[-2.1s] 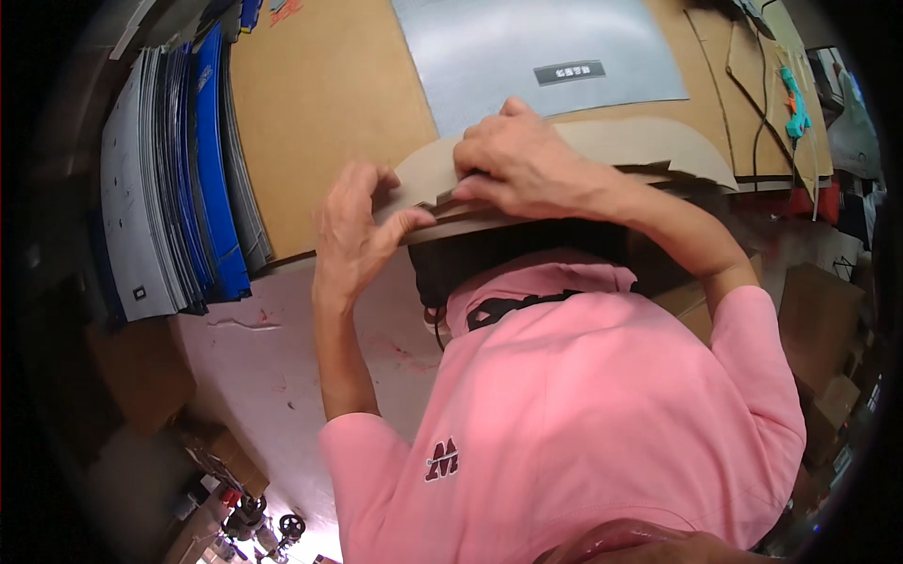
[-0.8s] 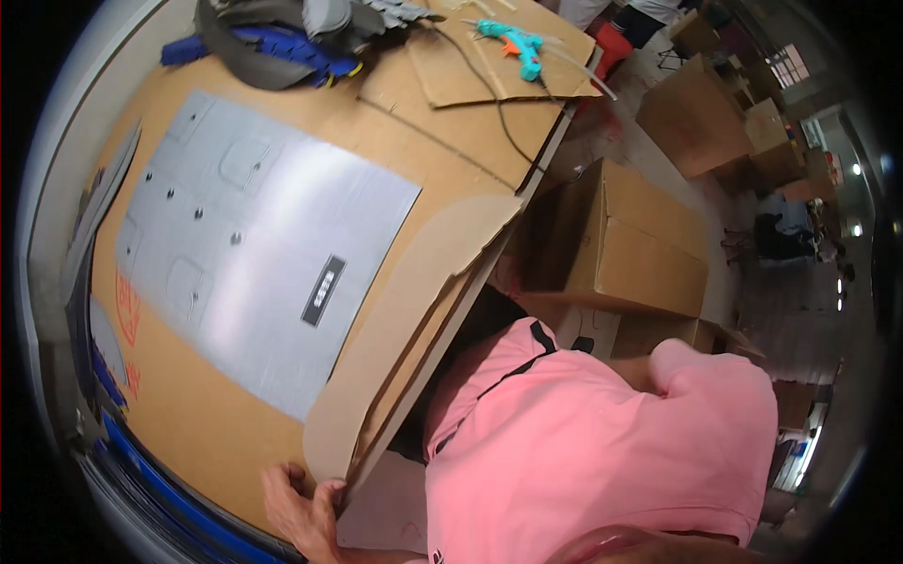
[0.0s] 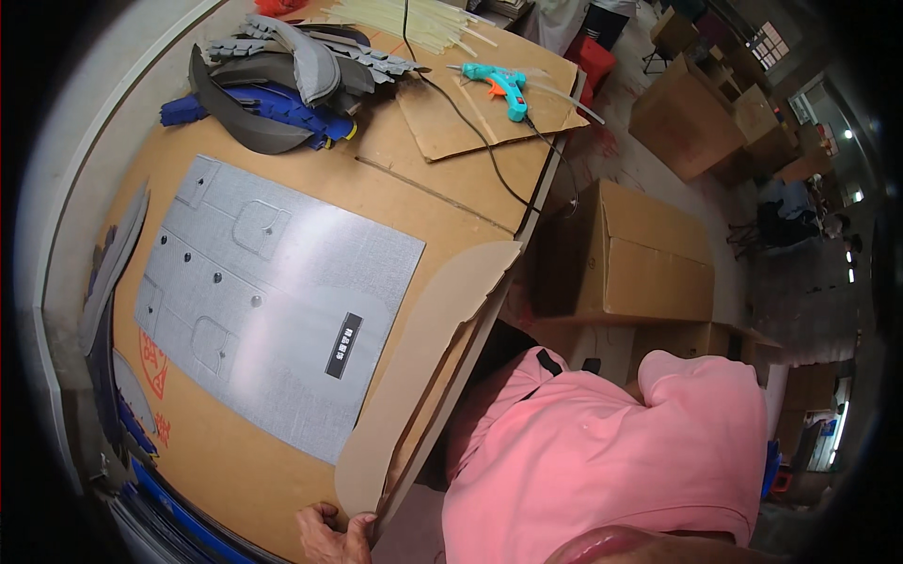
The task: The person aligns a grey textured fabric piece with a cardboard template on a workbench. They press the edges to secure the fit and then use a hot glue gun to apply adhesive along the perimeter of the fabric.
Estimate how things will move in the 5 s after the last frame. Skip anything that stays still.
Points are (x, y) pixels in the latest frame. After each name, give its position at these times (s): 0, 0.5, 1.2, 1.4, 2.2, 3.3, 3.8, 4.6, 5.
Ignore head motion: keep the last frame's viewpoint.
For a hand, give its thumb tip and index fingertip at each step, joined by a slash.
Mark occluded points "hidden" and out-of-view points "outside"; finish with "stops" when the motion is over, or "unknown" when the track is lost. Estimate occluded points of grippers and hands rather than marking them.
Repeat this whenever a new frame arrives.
curved collar strip, grey with tan cardboard backing: (406, 358) (406, 358) (398, 365) (394, 368) (367, 358) (377, 355) (382, 353) (389, 375) (380, 388)
left hand: (372, 509)/(333, 512) (366, 515)/(328, 516) (386, 446)/(349, 428) (392, 431)/(367, 416) (371, 430)/(364, 418) (360, 399)/(349, 404) (359, 390)/(345, 390) (358, 437)/(356, 433) (356, 451)/(364, 458)
right hand: (605, 379)/(605, 384) (601, 375)/(603, 378) (457, 348)/(436, 338) (441, 348)/(422, 343) (418, 336)/(391, 338) (386, 334)/(374, 326) (386, 331)/(362, 333) (408, 342)/(393, 352) (388, 378)/(373, 388)

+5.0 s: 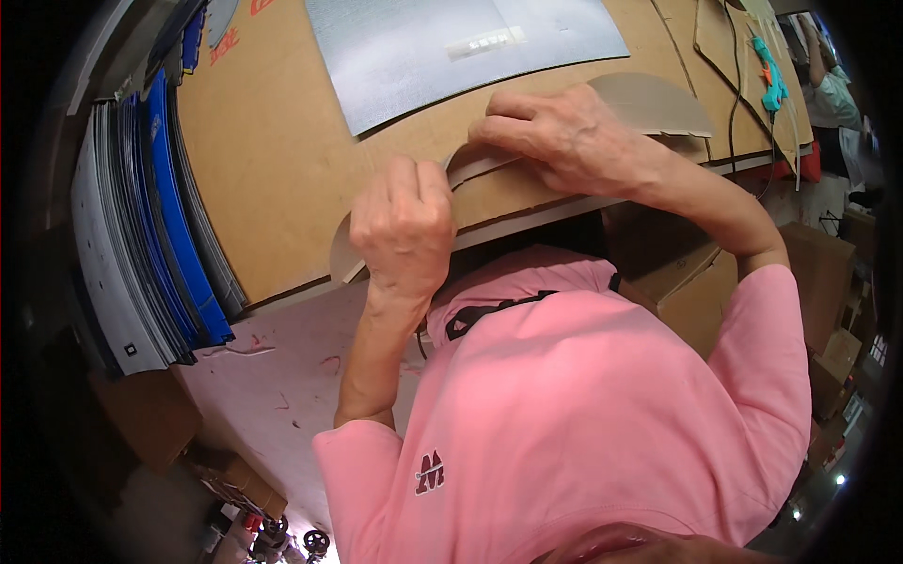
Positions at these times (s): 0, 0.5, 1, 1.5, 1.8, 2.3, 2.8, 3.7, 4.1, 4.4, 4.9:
curved collar strip, grey with tan cardboard backing: (487, 155) (478, 155) (468, 168) (464, 166) (497, 144) (500, 153) (530, 141) (530, 145) (549, 144) (547, 147) (542, 150)
left hand: (419, 180)/(422, 192) (359, 229)/(357, 215) (346, 270)/(345, 256) (358, 292)/(359, 264) (373, 236)/(341, 207) (443, 160)/(447, 149) (490, 150)/(496, 145) (568, 128)/(587, 121) (559, 131)/(581, 126) (559, 130)/(575, 125) (557, 134)/(572, 127)
right hand: (524, 144)/(507, 135) (495, 148)/(464, 142) (492, 157)/(463, 159) (493, 153)/(460, 157) (479, 160)/(454, 159) (549, 134)/(551, 124) (598, 117)/(593, 102) (657, 136)/(661, 134) (678, 141)/(675, 118) (691, 160)/(688, 151) (694, 172)/(691, 147)

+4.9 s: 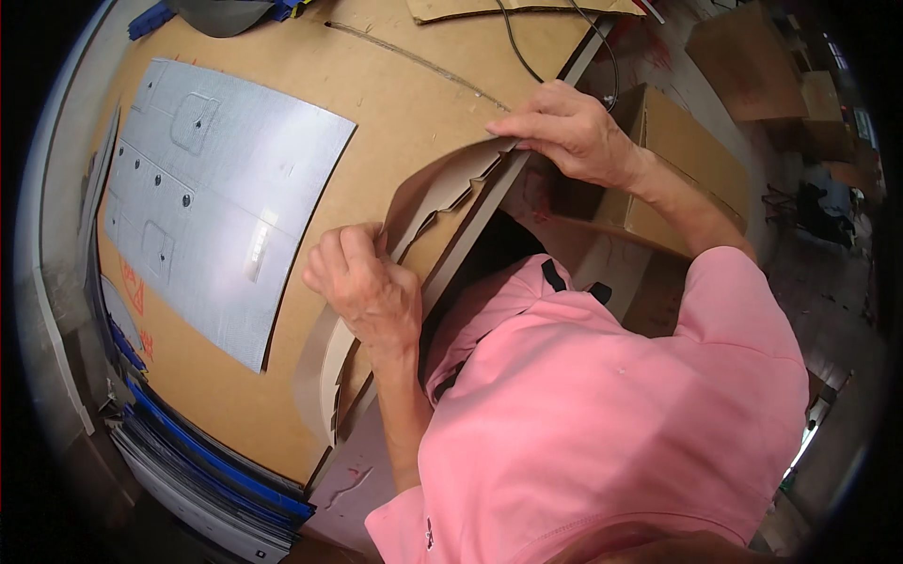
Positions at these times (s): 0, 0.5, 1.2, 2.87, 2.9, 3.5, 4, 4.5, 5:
curved collar strip, grey with tan cardboard backing: (384, 251) (379, 236) (365, 280) outside outside outside outside outside hidden
teal hot glue gun: outside outside outside outside outside outside outside (312, 41) (348, 235)
left hand: (372, 245)/(374, 233) (365, 245)/(355, 216) (371, 387)/(339, 385) (296, 392)/(289, 393) (298, 397)/(292, 398) (324, 325)/(271, 299) (326, 323)/(280, 302) (323, 322)/(283, 297) (346, 334)/(315, 315)
right hand: (527, 138)/(497, 127) (520, 135)/(497, 102) (480, 211)/(448, 178) outside outside outside outside (369, 79)/(336, 62) (388, 285)/(365, 230)

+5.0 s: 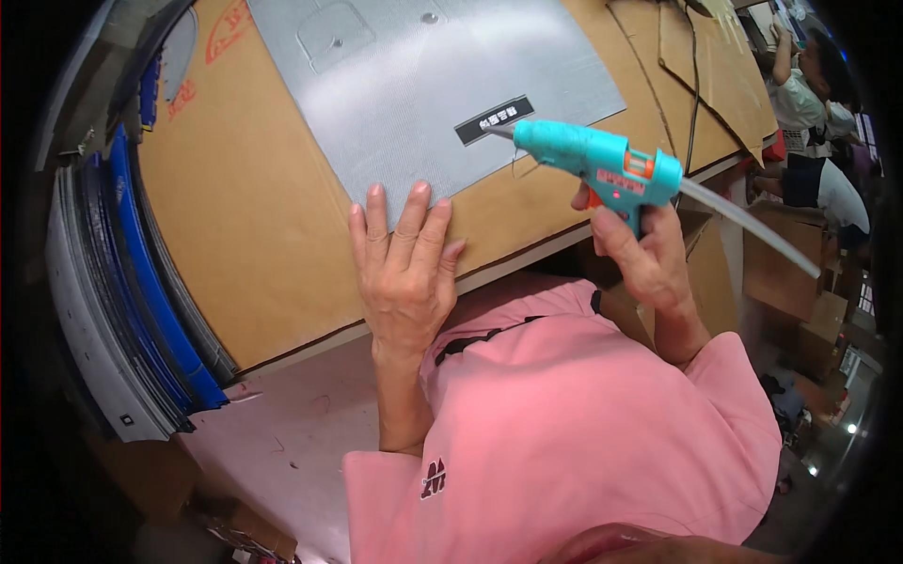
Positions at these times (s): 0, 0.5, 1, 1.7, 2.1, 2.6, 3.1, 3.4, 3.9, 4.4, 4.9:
teal hot glue gun: (604, 164) (554, 208) (542, 218) (544, 221) (560, 205) (557, 214) (589, 197) (592, 199) (597, 190) (613, 183) (625, 173)
right hand: (591, 221)/(587, 171) (553, 257)/(553, 194) (547, 260)/(547, 199) (546, 262)/(548, 201) (556, 248)/(569, 190) (552, 254)/(566, 196) (578, 235)/(593, 189) (580, 242)/(598, 191) (583, 230)/(605, 180) (596, 221)/(619, 178) (610, 211)/(634, 168)

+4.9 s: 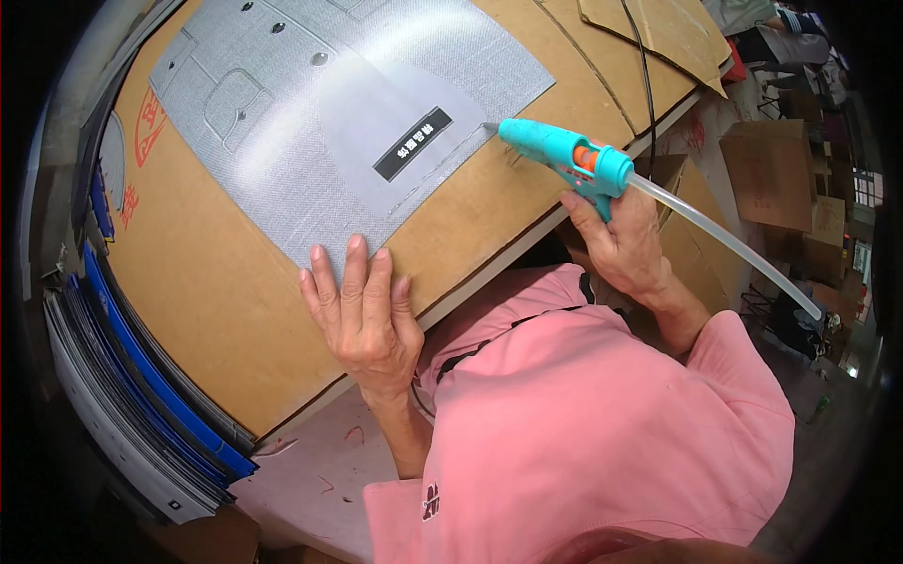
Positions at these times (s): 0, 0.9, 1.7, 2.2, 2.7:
teal hot glue gun: (570, 155) (587, 16) (611, 35) stops
right hand: (565, 199)/(580, 146) (588, 14)/(581, 44) outside outside outside

